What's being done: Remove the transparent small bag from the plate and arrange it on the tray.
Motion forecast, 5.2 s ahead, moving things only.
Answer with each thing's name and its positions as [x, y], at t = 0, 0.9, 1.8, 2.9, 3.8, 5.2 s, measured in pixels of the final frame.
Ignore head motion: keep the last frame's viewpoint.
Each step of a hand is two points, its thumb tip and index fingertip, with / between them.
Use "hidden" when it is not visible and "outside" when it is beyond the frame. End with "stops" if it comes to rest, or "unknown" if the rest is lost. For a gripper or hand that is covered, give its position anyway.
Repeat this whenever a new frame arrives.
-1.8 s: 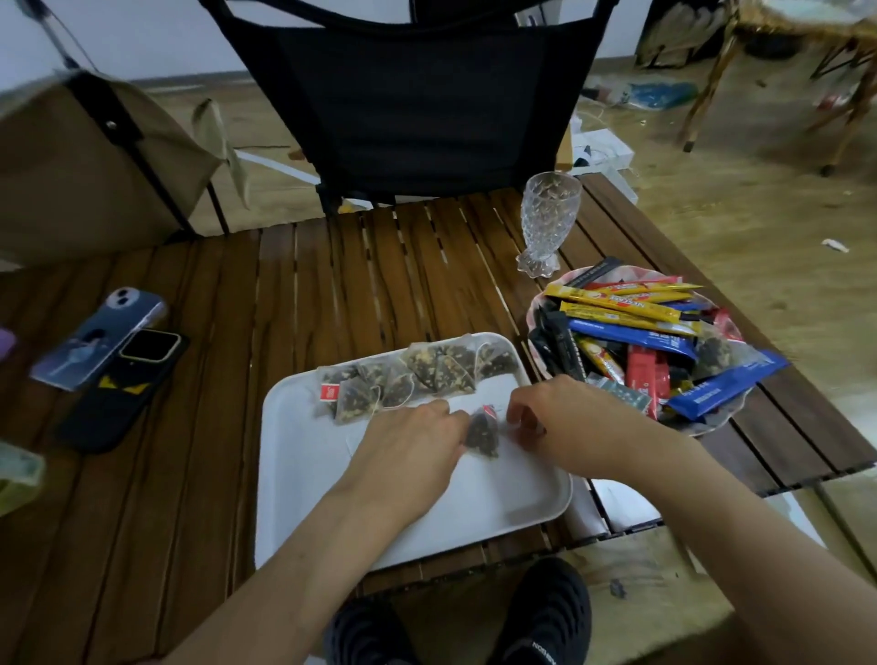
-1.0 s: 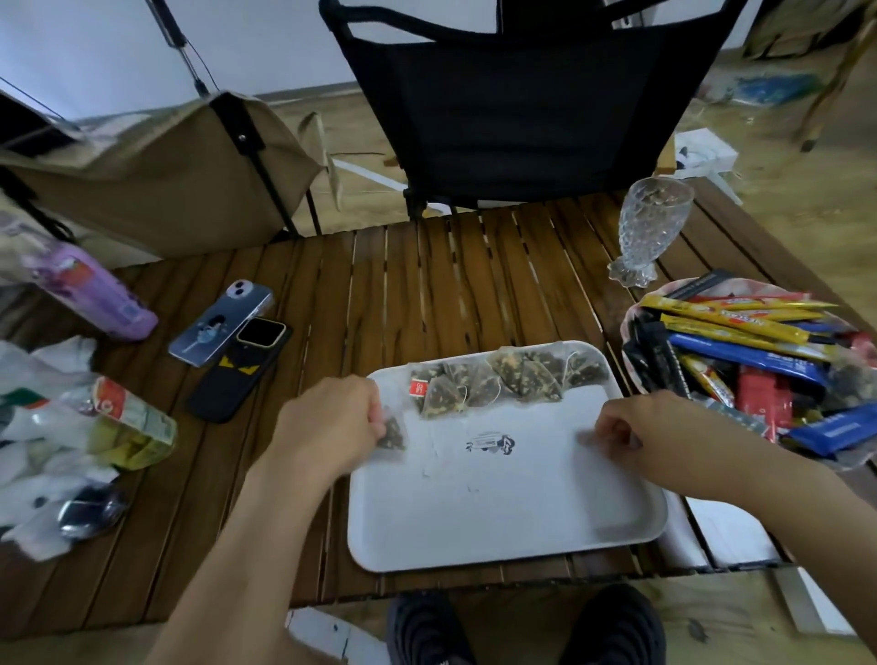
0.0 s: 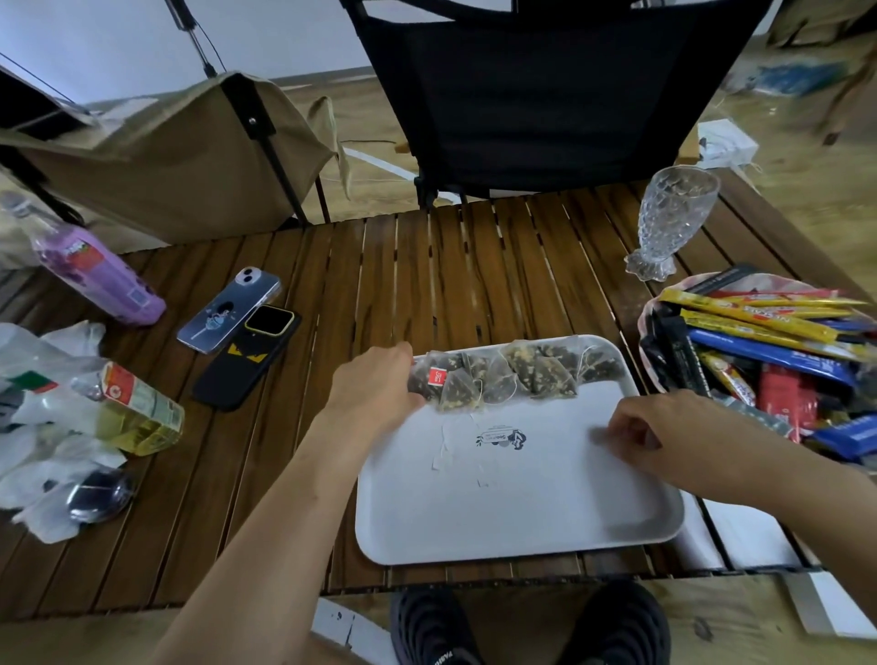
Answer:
transparent pyramid tea bag: outside outside outside [522, 444] [378, 380] [388, 381]
left hand: [424, 386]/[411, 356] [454, 367]/[434, 345] [526, 374]/[521, 371] [528, 448]/[503, 403] [378, 375]/[356, 367] [391, 396]/[386, 360]
right hand: [604, 441]/[610, 441] [606, 430]/[605, 422] outside [587, 429]/[588, 434] [581, 432]/[584, 434] [575, 434]/[584, 433]

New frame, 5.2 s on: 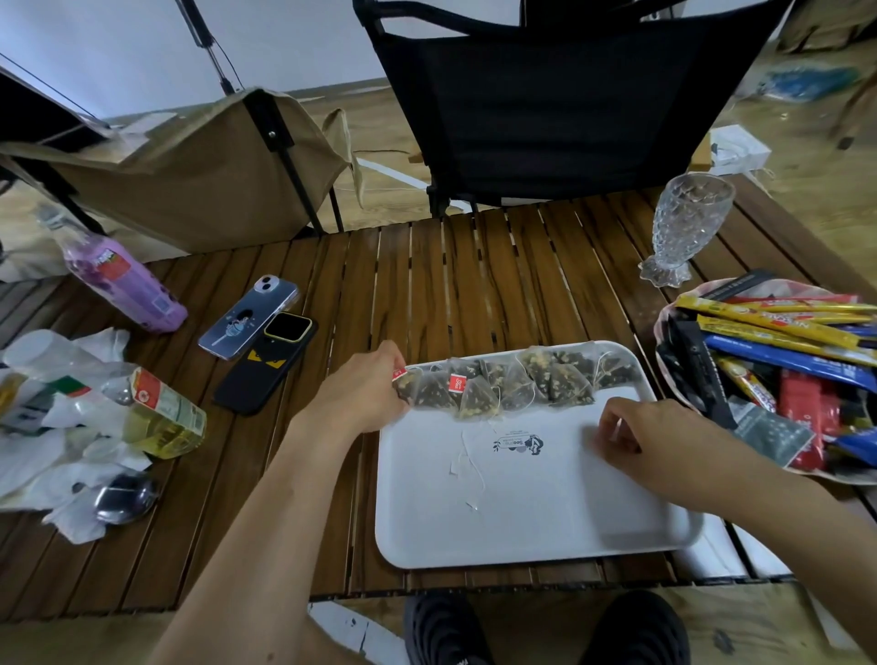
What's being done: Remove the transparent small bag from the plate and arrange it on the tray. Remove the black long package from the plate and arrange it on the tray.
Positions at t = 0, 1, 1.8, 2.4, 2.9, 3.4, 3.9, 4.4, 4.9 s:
black stick packet: [700, 370] [700, 370] [669, 339] [460, 484] [440, 485] [398, 483] [400, 495] stops
pair of black stick packets: hidden hidden hidden [691, 367] [691, 367] [691, 367] [691, 367] [686, 351] [701, 344]
left hand: [409, 401]/[403, 365] [418, 405]/[391, 335] [436, 370]/[429, 365] [423, 414]/[413, 420] [454, 457]/[424, 475] [411, 455]/[377, 468] [515, 392]/[472, 418] [501, 382]/[455, 403] [457, 367]/[421, 395]
right hand: [593, 440]/[602, 438] [603, 418]/[614, 425] [666, 348]/[691, 357] [482, 485]/[478, 484] [491, 493]/[485, 482] [494, 494]/[490, 487] [597, 402]/[600, 412] [684, 365]/[712, 364] [702, 329]/[705, 347]

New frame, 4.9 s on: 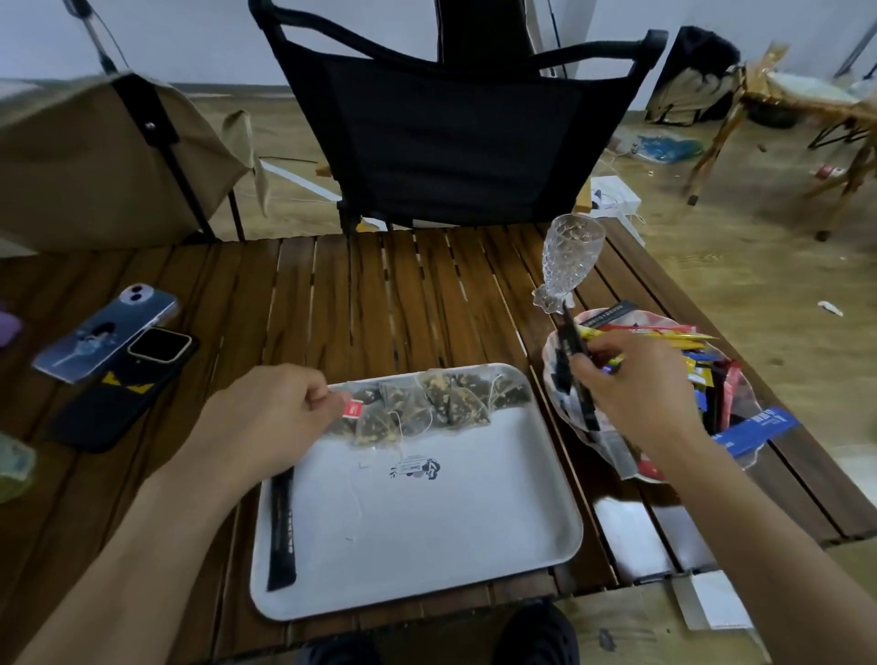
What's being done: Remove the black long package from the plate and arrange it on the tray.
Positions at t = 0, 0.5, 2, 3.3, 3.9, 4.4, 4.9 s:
pair of black stick packets: [577, 367] [482, 364] [303, 520] [314, 510] stops
black stick packet: [608, 315] [608, 315] [608, 315] [608, 315] [606, 315] [604, 314] [645, 290]
left hand: [350, 392]/[309, 423] [300, 376]/[275, 410] [293, 483]/[270, 475] [359, 435]/[320, 464] [385, 400]/[340, 426] [364, 397]/[325, 428] [333, 408]/[294, 437]
right hand: [577, 354]/[580, 371] [490, 358]/[489, 363] [314, 543]/[312, 511] [414, 452]/[421, 452] [587, 346]/[605, 310] [560, 341]/[583, 323] [628, 301]/[632, 296]

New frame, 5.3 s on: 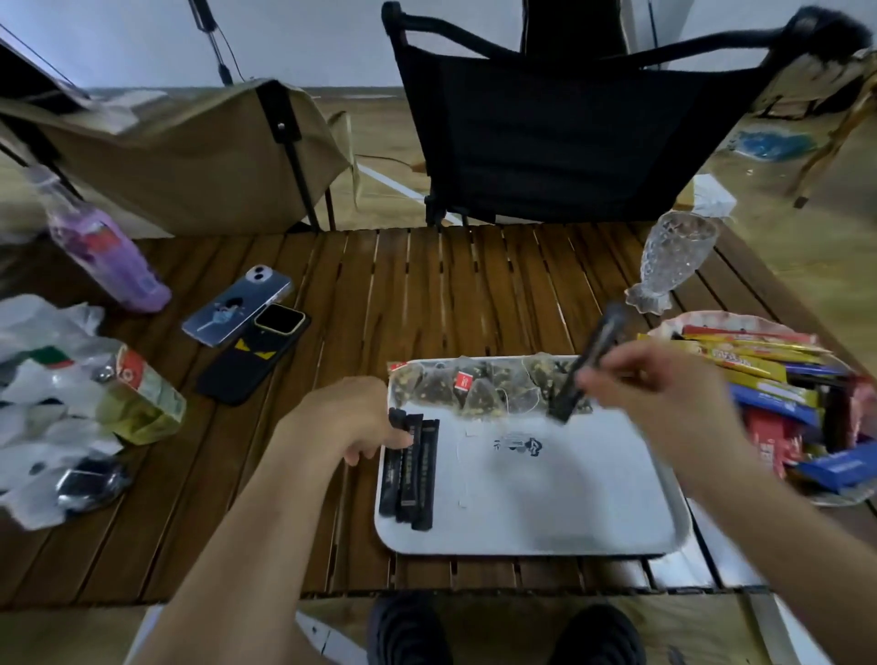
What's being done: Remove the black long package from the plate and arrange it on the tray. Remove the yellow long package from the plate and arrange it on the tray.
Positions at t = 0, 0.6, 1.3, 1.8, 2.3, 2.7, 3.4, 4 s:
black stick packet: [588, 363] [445, 469] [436, 463] [437, 460] [444, 478] stops
yellow Nescafe stick packet: hidden hidden hidden [712, 356] [712, 356] [689, 348] [695, 347] [536, 403]
pair of yellow stick packets: hidden hidden hidden hidden hidden hidden [718, 341] [571, 404]
left hand: [412, 440]/[390, 439] [402, 455]/[389, 446] [414, 450]/[393, 442] [409, 435]/[386, 442] [491, 398]/[460, 416] [513, 396]/[482, 413] [495, 390]/[464, 409] [485, 397]/[478, 372]
right hand: [580, 384]/[593, 376] [447, 483]/[453, 454] [423, 513]/[431, 447] [432, 501]/[436, 452] [588, 402]/[592, 413] [725, 353]/[730, 336] [729, 367]/[730, 343] [557, 422]/[573, 425]

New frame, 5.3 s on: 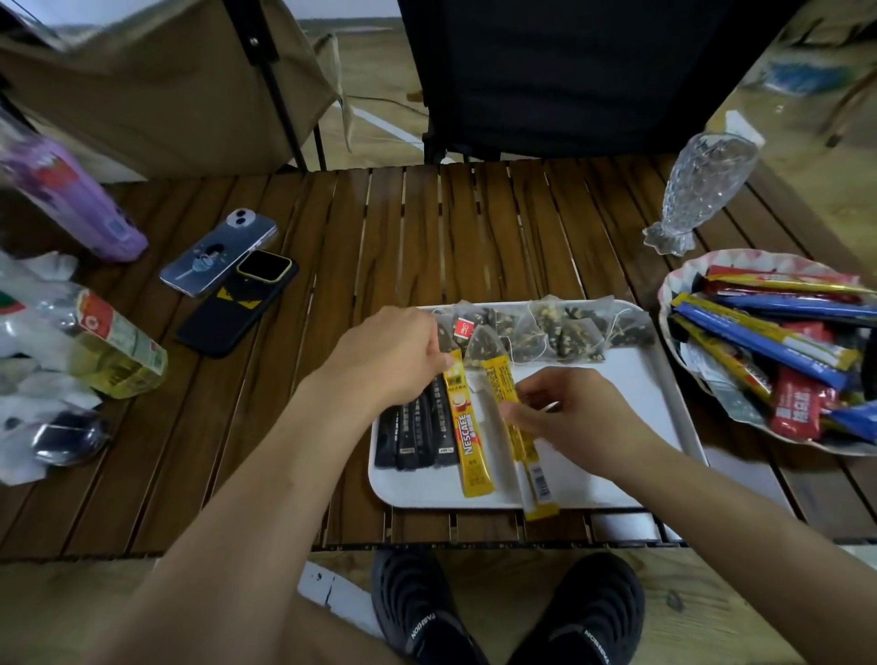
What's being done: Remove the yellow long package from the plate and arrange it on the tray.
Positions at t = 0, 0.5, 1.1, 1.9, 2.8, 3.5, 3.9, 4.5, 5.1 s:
yellow Nescafe stick packet: [466, 424] [451, 430] [447, 426] stops
pair of yellow stick packets: [519, 436] [493, 437] [475, 427] [465, 430] stops
yellow Nescafe stick packet: [726, 358] [726, 358] [726, 358] [726, 358] [745, 323] [499, 434] [499, 439] [490, 423] [491, 426]
left hand: [456, 355]/[435, 364] [466, 397]/[433, 393] [463, 395]/[433, 389] [463, 358]/[432, 374] [445, 322]/[423, 343] [410, 379]/[387, 389] [414, 384]/[391, 390] [410, 393]/[394, 389] [444, 354]/[414, 371]
right hand: [499, 403]/[512, 401] [489, 404]/[499, 395] [470, 427]/[485, 403] [555, 364]/[565, 380] [734, 312]/[741, 322] [506, 414]/[525, 423] [494, 407]/[499, 422] [486, 417]/[499, 380] [574, 362]/[583, 379]

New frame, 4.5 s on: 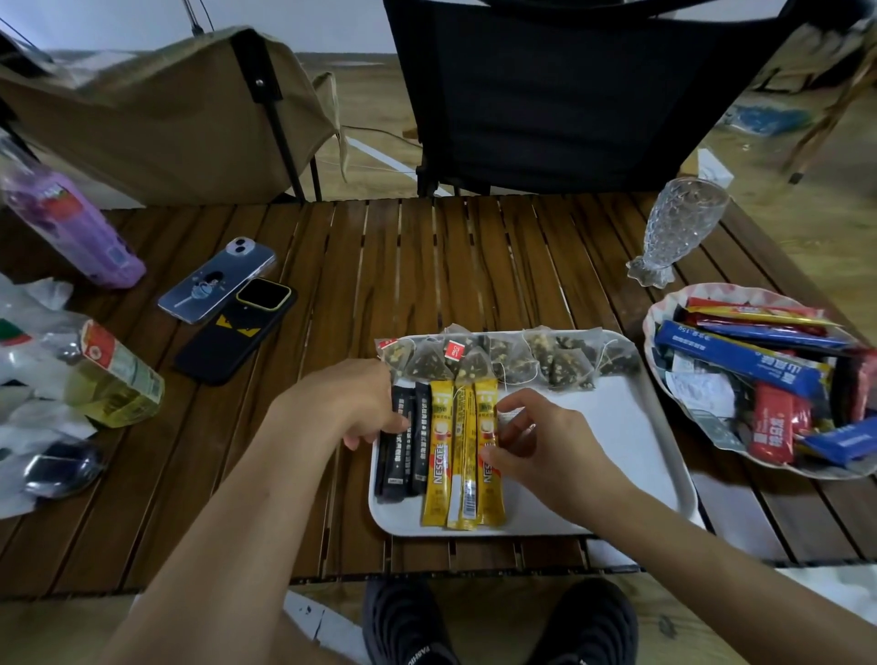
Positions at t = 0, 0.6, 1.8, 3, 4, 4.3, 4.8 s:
yellow Nescafe stick packet: hidden hidden [758, 303] [515, 452] stops
left hand: [409, 422]/[394, 418] [443, 383]/[414, 401] [462, 373]/[438, 391] [452, 375]/[426, 391] [484, 371]/[457, 388] [491, 368]/[462, 386] [492, 371]/[466, 388]
right hand: [484, 445]/[496, 409] [568, 392]/[576, 409] [761, 315]/[789, 349] [505, 436]/[526, 431] [674, 354]/[670, 366] [819, 364]/[847, 374] [791, 380]/[815, 385]

